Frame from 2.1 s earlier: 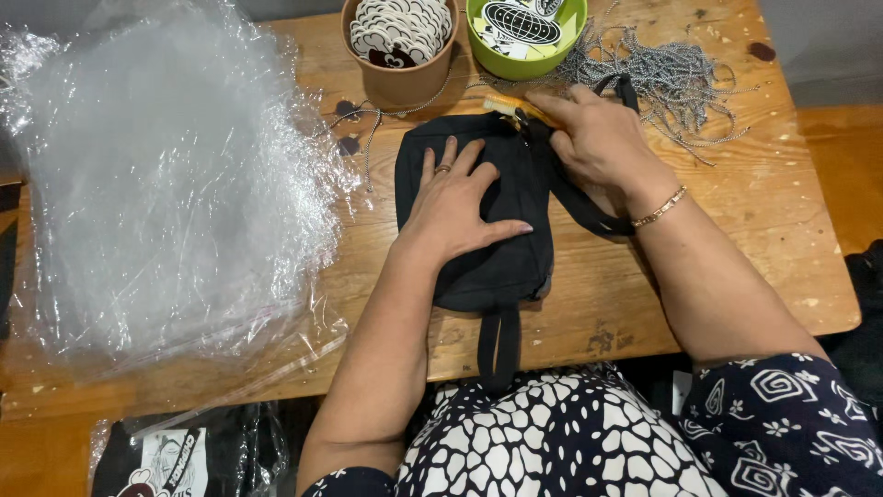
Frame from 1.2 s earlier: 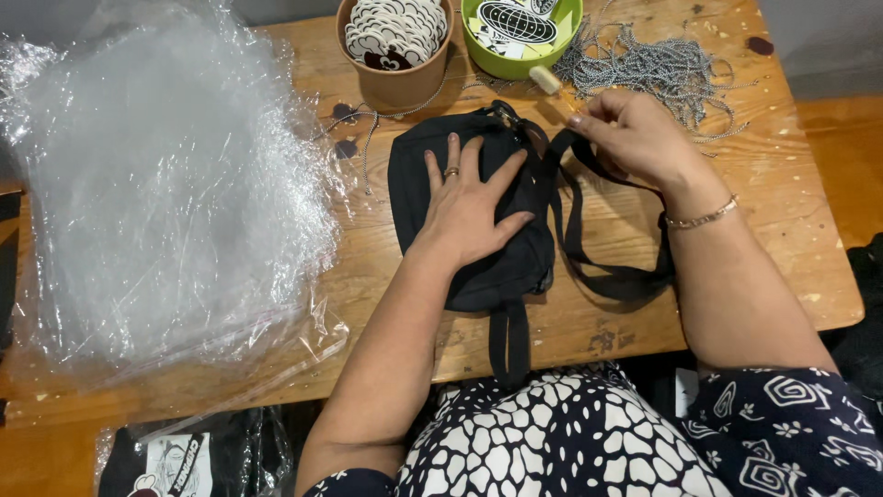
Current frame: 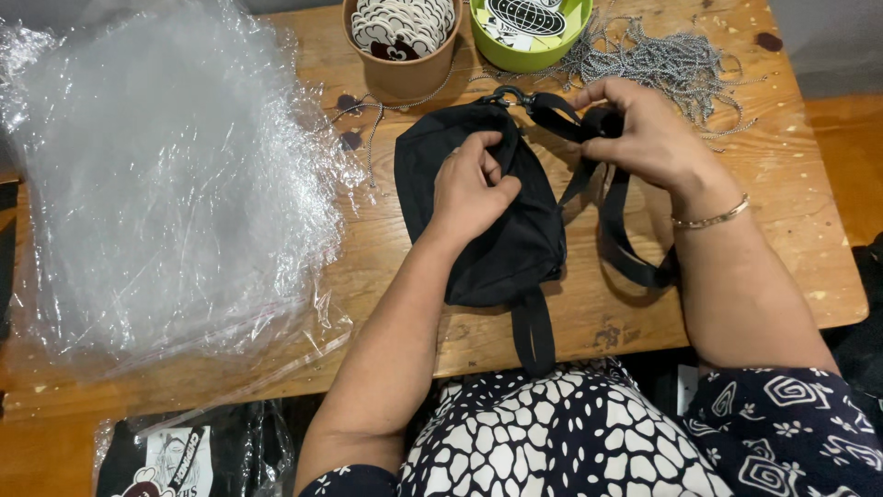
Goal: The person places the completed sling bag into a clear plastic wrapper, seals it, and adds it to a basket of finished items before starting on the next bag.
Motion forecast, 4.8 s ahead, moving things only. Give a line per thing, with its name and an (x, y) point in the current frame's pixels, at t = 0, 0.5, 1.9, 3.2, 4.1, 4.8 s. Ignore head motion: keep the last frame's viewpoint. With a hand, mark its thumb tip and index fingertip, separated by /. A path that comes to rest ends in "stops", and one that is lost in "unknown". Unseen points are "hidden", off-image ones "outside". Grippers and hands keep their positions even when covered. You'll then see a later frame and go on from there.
black sling bag with strap: (481, 204) (486, 204) (488, 197) (501, 204) (513, 202) (501, 178)
left hand: (506, 183)/(500, 142) (511, 183)/(515, 161) (510, 168)/(508, 147) (537, 195)/(534, 193) (538, 165)/(522, 170) (392, 88)/(402, 88)
right hand: (581, 151)/(574, 110) (531, 155)/(560, 157) (537, 159)/(543, 109) (529, 113)/(531, 119) (536, 143)/(538, 123) (576, 208)/(578, 183)

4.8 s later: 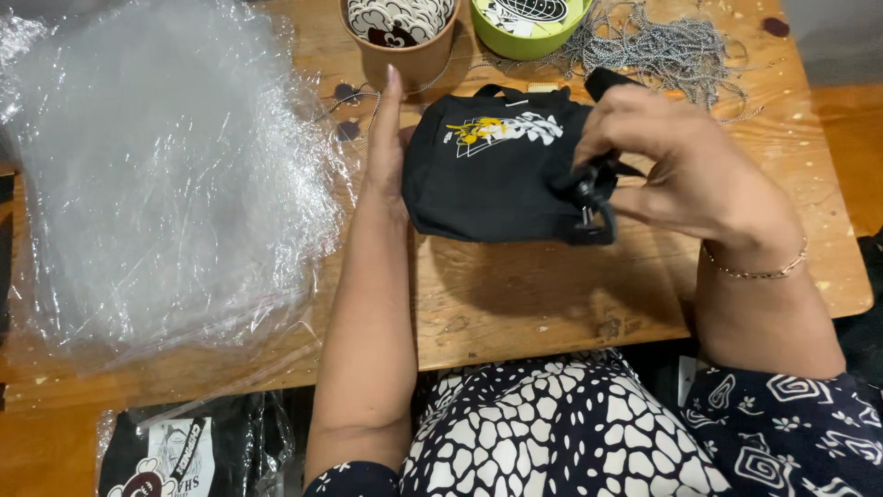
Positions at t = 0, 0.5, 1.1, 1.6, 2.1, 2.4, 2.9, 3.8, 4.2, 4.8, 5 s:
black sling bag with strap: (499, 166) (474, 174) (483, 194) (481, 204) (490, 205) (490, 208) (490, 207) (486, 202) stops
left hand: (387, 72)/(399, 74) (433, 156)/(435, 101) (459, 123)/(425, 108) (524, 163)/(504, 117) (540, 176)/(512, 146) (565, 187)/(516, 166) (505, 163)/(494, 180) (509, 148)/(488, 178) (490, 145)/(478, 173) (496, 149)/(483, 171) (506, 151)/(497, 169)
right hand: (575, 195)/(577, 169) (567, 112)/(570, 80) (539, 124)/(575, 128) (521, 145)/(548, 121) (568, 121)/(564, 116) (542, 130)/(526, 119) (539, 129)/(529, 111) (552, 129)/(563, 142) (560, 133)/(576, 133) (545, 183)/(554, 185) (521, 148)/(528, 162)

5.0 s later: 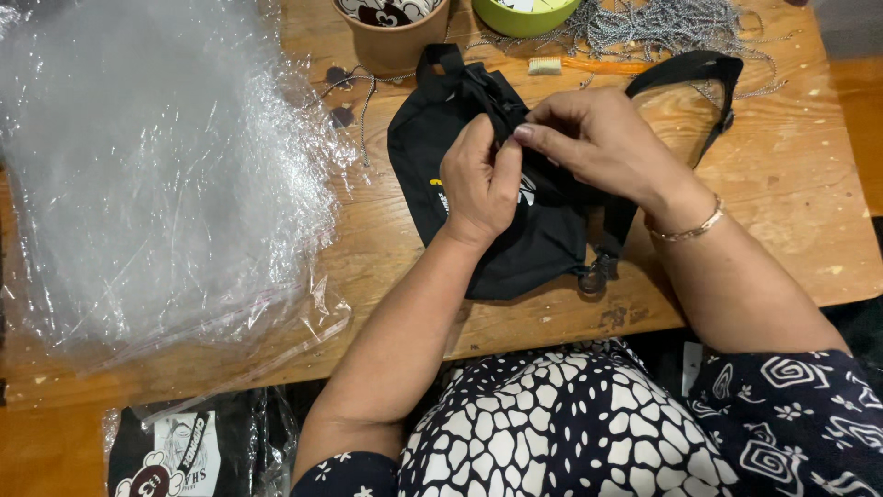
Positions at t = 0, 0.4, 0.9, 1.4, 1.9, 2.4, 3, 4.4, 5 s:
black sling bag with strap: (487, 186) (490, 188) (496, 194) (497, 188) (493, 188) (486, 180) (490, 178) (464, 174) (461, 172)
left hand: (507, 138)/(498, 157) (511, 130)/(499, 151) (535, 137)/(531, 123) (537, 137)/(535, 109) (570, 176)/(530, 108) (548, 158)/(517, 98) (566, 203)/(531, 109) (597, 103)/(603, 137) (486, 50)/(541, 101)
right hand: (522, 134)/(530, 149) (526, 150)/(538, 152) (536, 178)/(549, 184) (577, 180)/(570, 194) (589, 203)/(587, 165) (584, 192)/(587, 167) (624, 26)/(631, 9) (632, 87)/outside (635, 111)/(641, 97)

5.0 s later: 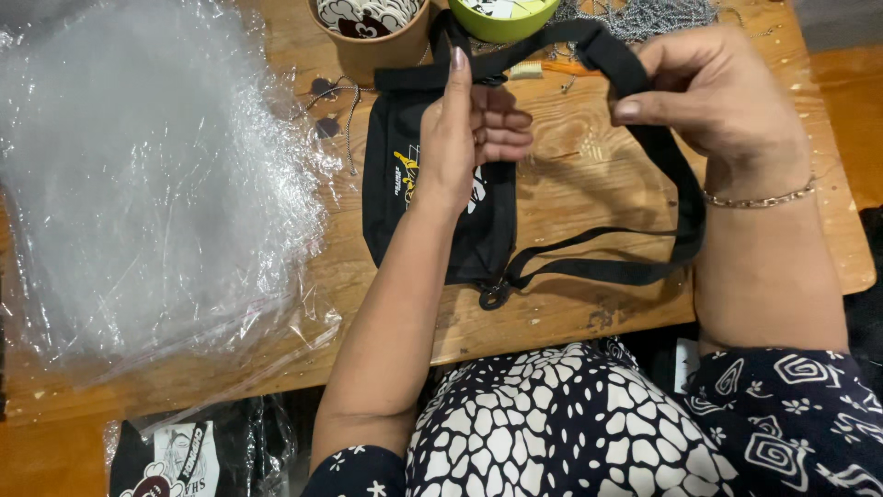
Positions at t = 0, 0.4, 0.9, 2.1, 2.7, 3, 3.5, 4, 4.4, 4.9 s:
left hand: (458, 59)/(517, 107) (509, 104)/(469, 28) (616, 173)/(598, 94) (658, 233)/(611, 114) (669, 279)/(586, 104) (580, 190)/(578, 118) (598, 216)/(577, 121) (605, 223)/(572, 123) (543, 159)/(539, 153) (511, 154)/(514, 110)
right hand: (610, 114)/(615, 99) (630, 152)/(612, 145) (572, 153)/(581, 135) (711, 6)/(696, 6) (742, 11)/outside outside (708, 10)/outside (709, 13)/outside (662, 45)/(672, 30) (782, 170)/(738, 152)

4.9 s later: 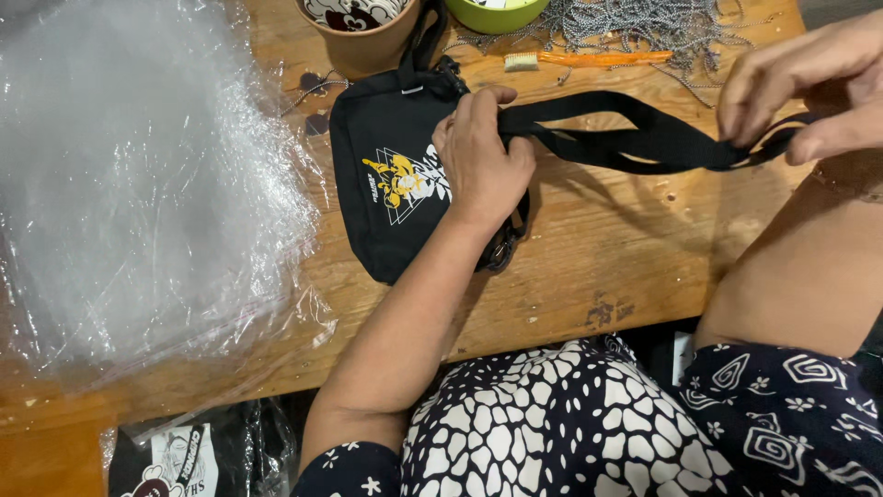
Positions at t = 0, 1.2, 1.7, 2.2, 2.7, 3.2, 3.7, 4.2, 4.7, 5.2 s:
black sling bag with strap: (421, 175) (420, 170) (429, 166) (430, 167) (432, 168) stops
left hand: (509, 148)/(512, 102) (509, 119)/(515, 90) (541, 116)/(550, 85) (534, 131)/(525, 90) (513, 101)/(506, 101) (522, 98)/(524, 105) (525, 95)/(523, 97) (524, 115)/(507, 69) (516, 130)/(488, 109) (492, 140)/(487, 148)
right hand: (789, 163)/(742, 144) (565, 169)/(571, 156) (551, 85)/(549, 66) (542, 111)/(536, 100) (559, 138)/(552, 142) (535, 126)/(527, 90) (532, 136)/(537, 136) (555, 108)/(576, 124) (549, 99)/(561, 112) (554, 94)/(562, 109)

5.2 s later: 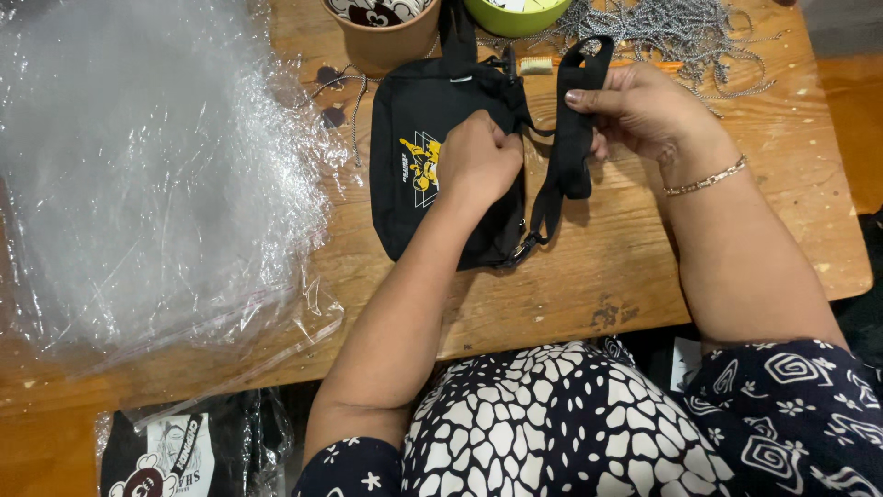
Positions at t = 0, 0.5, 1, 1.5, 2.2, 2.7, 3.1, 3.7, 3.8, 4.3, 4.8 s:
black sling bag with strap: (450, 163) (467, 154) (472, 156) stops
left hand: (504, 141)/(499, 149) (534, 123)/(519, 140) (540, 133)/(532, 139) (556, 133)/(542, 134) (550, 128)/(510, 73) (509, 102)/(504, 75) (518, 110)/(504, 65) (519, 112)/(500, 62) (519, 112)/(500, 63) (525, 116)/(497, 64) (538, 124)/(499, 71)
right hand: (567, 99)/(575, 114) (539, 105)/(539, 110) (539, 151)/(560, 160) (518, 143)/(537, 145) (506, 132)/(489, 122) (522, 127)/(555, 141) (525, 147)/(519, 139) (531, 120)/(548, 134) (536, 114)/(550, 132) (530, 123)/(542, 119) (570, 197)/(576, 182)

